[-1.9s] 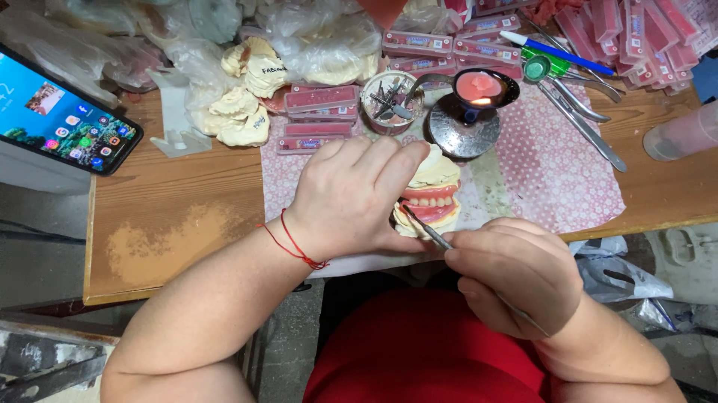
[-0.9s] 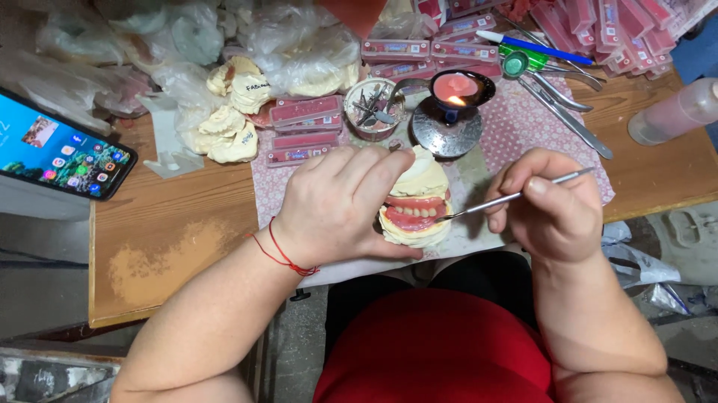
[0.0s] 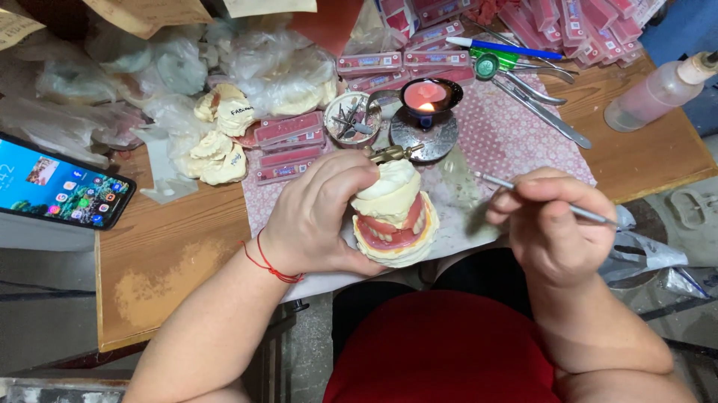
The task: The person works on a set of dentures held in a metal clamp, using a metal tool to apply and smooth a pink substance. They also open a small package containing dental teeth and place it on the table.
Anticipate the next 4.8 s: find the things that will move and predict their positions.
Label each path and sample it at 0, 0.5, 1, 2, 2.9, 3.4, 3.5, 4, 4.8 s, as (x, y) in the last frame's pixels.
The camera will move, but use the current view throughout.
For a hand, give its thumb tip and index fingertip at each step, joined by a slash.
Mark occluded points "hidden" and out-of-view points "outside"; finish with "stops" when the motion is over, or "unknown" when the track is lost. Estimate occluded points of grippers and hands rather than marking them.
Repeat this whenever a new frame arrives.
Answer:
metal wax spatula: (536, 197) (541, 190) (541, 109) (507, 134) (505, 137) stops
round metal alcohol burner: (424, 134) (424, 134) (424, 134) (453, 150) (439, 156) stops
left hand: (399, 255)/(371, 174) (397, 266)/(371, 175) (396, 261)/(370, 175) (395, 270)/(369, 175) (395, 264)/(373, 174) stops
right hand: (553, 210)/(525, 189) (536, 186)/(517, 170) (549, 112)/(530, 97) (452, 189)/(497, 139) (457, 194)/(494, 147) (459, 189)/(494, 152) stops

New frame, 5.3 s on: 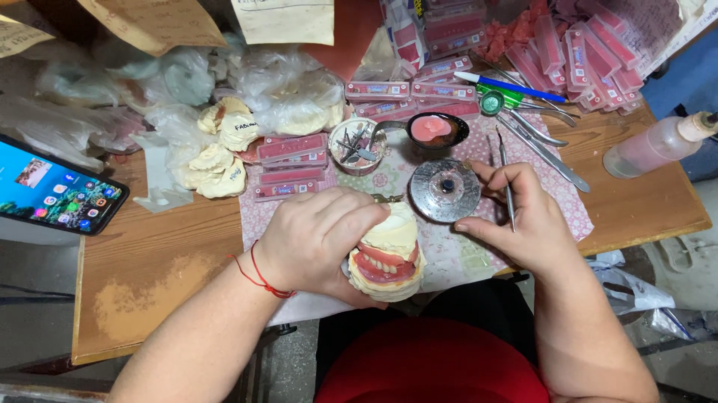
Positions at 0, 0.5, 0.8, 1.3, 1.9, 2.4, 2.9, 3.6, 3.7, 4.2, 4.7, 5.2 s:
metal wax spatula: (505, 179) (552, 203) (460, 247) (449, 249) (445, 250) (446, 240) (458, 244) (399, 235) (397, 242) (441, 211) (465, 215) (479, 239)
upper denture cast with teeth on brass hinge arm: (388, 237) (385, 233) (389, 229) (372, 245) (322, 207) (313, 183) (319, 207) (376, 366) (343, 344) (210, 224) (196, 230) (192, 231)
lower cast with pink wax rim on brass clamp frame: (386, 278) (388, 275) (398, 276) (403, 281) (391, 282) (387, 274) (381, 302) (427, 342) (409, 354) (408, 322) (412, 323) (413, 350)
left hand: (398, 304)/(382, 211) (395, 299)/(373, 205) (397, 301)/(370, 211) (371, 313)/(386, 206) (269, 249)/(337, 171) (325, 259)/(324, 141) (344, 226)/(329, 167) (360, 337)/(369, 314) outside/(343, 301) (234, 237)/(196, 214) (209, 247)/(137, 221) (413, 368)/(371, 238)
right hand: (459, 228)/(497, 193) (491, 219)/(540, 202) (400, 324)/(451, 267) (392, 317)/(439, 264) (395, 324)/(437, 276) (396, 315)/(437, 265) (420, 295)/(450, 262) (417, 266)/(413, 246) (417, 270)/(406, 246) (452, 257)/(463, 232) (471, 260)/(488, 241) (478, 296)/(499, 271)

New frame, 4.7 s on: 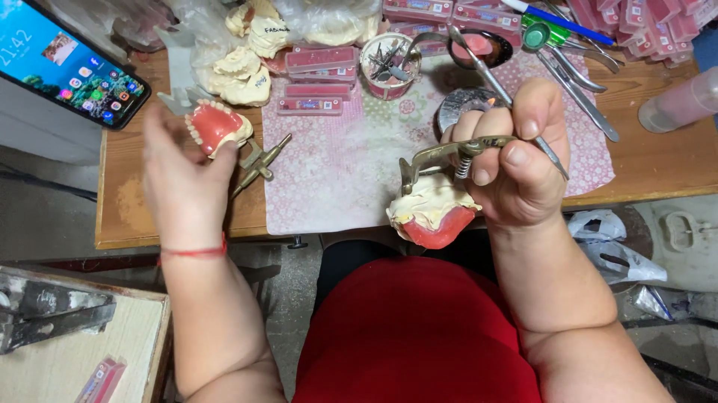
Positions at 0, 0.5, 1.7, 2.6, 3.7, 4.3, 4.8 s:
metal wax spatula: (508, 104) (524, 117) (557, 118) (560, 129) (587, 155) (562, 68) (547, 145)
lower cast with pink wax rim on brass clamp frame: (434, 213) (437, 227) (392, 138) (403, 154) (401, 155) (403, 147) (407, 154)
left hand: (231, 146)/(162, 107) (423, 269)/(399, 141) (406, 188)/(394, 100) (396, 200)/(400, 134) (394, 198)/(397, 125) (382, 192)/(365, 133) (385, 196)/(369, 137)
right hand: (506, 150)/(526, 135) (512, 173)/(536, 156) (573, 108)/(540, 104) (586, 122)/(559, 123) (610, 156)/(592, 160) (566, 56)/(551, 59) (560, 146)/(541, 142)

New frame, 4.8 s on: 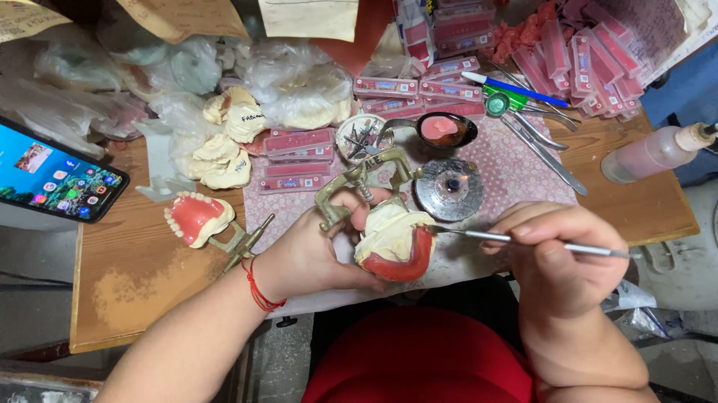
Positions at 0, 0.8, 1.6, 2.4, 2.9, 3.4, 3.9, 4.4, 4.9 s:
metal wax spatula: (530, 242) (576, 196) (532, 169) (478, 253) (505, 247) (527, 152) (478, 239) (463, 273) (533, 157)
lower cast with pink wax rim on brass clamp frame: (396, 243) (395, 237) (390, 242) (387, 248) (384, 249) (380, 246) (381, 247) (381, 247) (379, 240)
left hand: (379, 287)/(358, 229) (381, 279)/(357, 232) (384, 288)/(376, 215) (388, 285)/(363, 219) (387, 286)/(365, 203) (375, 285)/(374, 175) (377, 283)/(368, 205) (378, 286)/(375, 190) (377, 280)/(372, 197)
right hand: (542, 246)/(523, 236) (585, 184)/(574, 189) (545, 159)/(524, 163) (464, 249)/(455, 245) (496, 246)/(482, 239) (534, 142)/(516, 142) (472, 238)/(458, 234) (453, 277)/(436, 267) (537, 143)/(519, 146)

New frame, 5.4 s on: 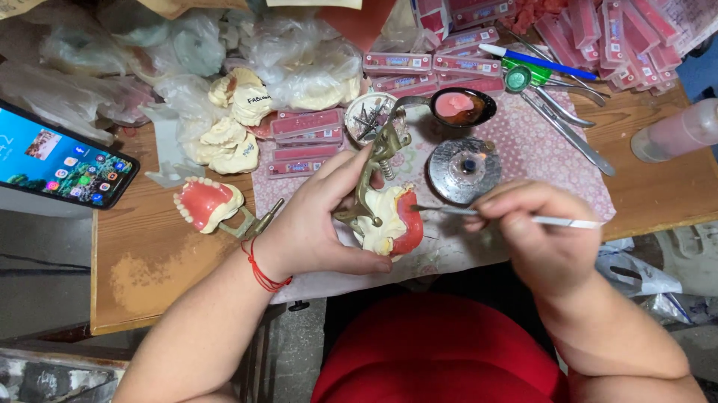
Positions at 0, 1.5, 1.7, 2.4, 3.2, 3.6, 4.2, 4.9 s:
metal wax spatula: (507, 216) (557, 163) (504, 227) (479, 266) (564, 147) (486, 249) (514, 260) (553, 166)
lower cast with pink wax rim on brass clamp frame: (389, 222) (393, 214) (394, 216) (393, 213) (395, 203) (396, 206) (395, 203) (393, 196)
left hand: (388, 268)/(375, 144) (380, 264)/(364, 146) (383, 265)/(366, 147) (386, 265)/(381, 167) (382, 254)/(361, 137) (386, 255)/(370, 146) (387, 252)/(368, 144) (383, 249)/(356, 149)
right hand: (506, 215)/(489, 211) (562, 154)/(540, 151) (501, 224)/(483, 221) (471, 275)/(456, 258) (568, 135)/(547, 136) (485, 259)/(467, 243) (506, 270)/(485, 245) (564, 154)/(540, 157)

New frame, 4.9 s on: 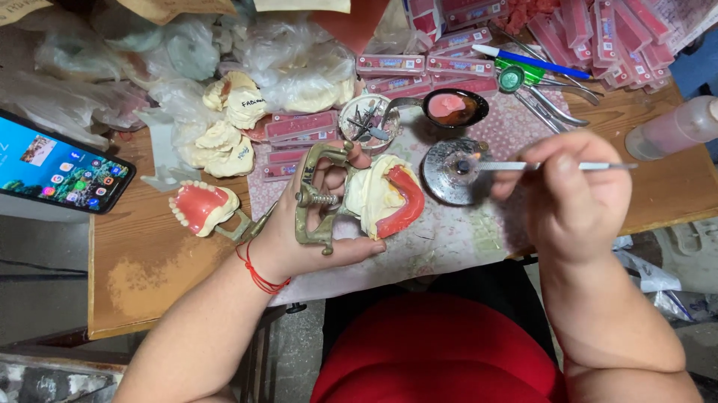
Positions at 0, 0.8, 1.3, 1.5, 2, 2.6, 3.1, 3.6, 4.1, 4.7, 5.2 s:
metal wax spatula: (544, 166) (576, 163) (552, 123) (558, 129) (493, 214) (490, 225) (547, 120) (496, 197) (539, 196) (551, 131) (475, 217)
left hand: (377, 250)/(348, 152) (380, 250)/(348, 151) (385, 248)/(353, 173) (384, 250)/(354, 171) (387, 252)/(362, 162) (387, 253)/(364, 165) (389, 251)/(348, 161) (397, 241)/(353, 176) (396, 239)/(349, 188) (394, 237)/(349, 185) (397, 236)/(346, 190)
right hand: (554, 153)/(532, 157) (569, 140)/(554, 146) (556, 109)/(541, 112) (563, 117)/(549, 119) (485, 210)/(474, 211) (480, 226)/(469, 225) (555, 107)/(541, 110) (496, 195)/(483, 192) (519, 186)/(506, 182) (556, 120)/(540, 122) (469, 218)/(459, 210)

